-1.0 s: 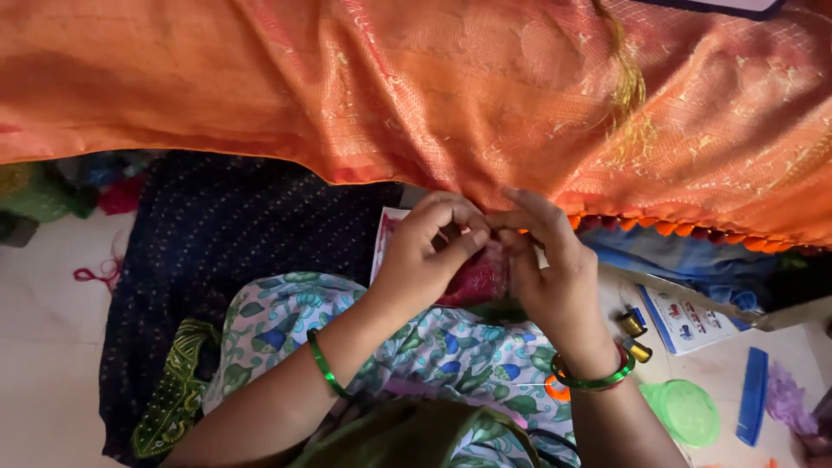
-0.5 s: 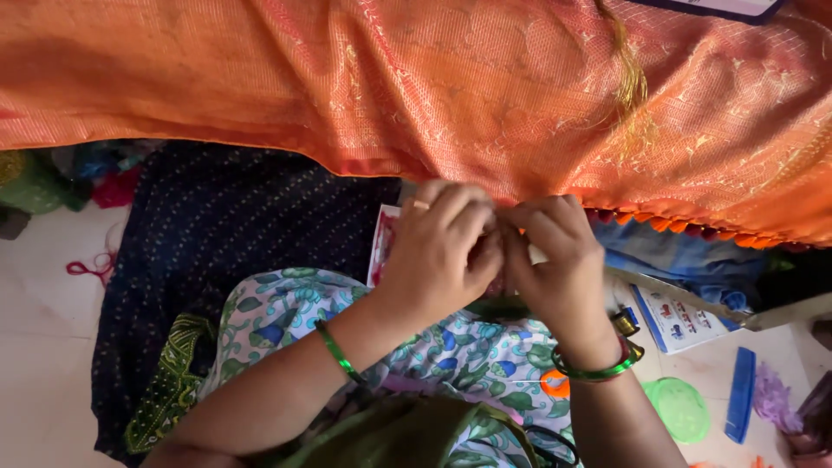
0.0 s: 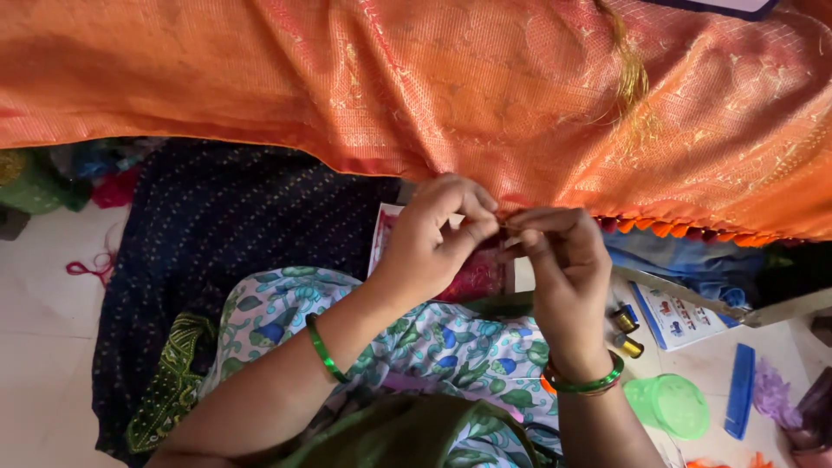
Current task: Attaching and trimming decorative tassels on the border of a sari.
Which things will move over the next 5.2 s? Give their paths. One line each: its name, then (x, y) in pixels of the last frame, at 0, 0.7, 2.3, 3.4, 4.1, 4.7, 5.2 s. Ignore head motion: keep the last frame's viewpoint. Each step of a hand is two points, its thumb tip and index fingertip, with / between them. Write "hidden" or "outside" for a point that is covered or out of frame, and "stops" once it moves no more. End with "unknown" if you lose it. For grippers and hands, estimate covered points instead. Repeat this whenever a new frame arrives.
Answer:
large metal scissors with black handles: (542, 450) (542, 450) hidden (575, 293) (540, 251) (546, 263) hidden
maroon tassel thread bunch: (501, 237) (481, 242) (463, 229) (447, 228) (462, 226) (458, 235) (491, 289)
left hand: (497, 232)/(488, 229) (465, 250)/(461, 252) (451, 225)/(443, 231) (465, 200)/(473, 195) (461, 217)/(470, 223) (454, 231)/(461, 234) (484, 293)/(498, 303)
right hand: (526, 232)/(527, 228) (501, 264)/(505, 266) unknown

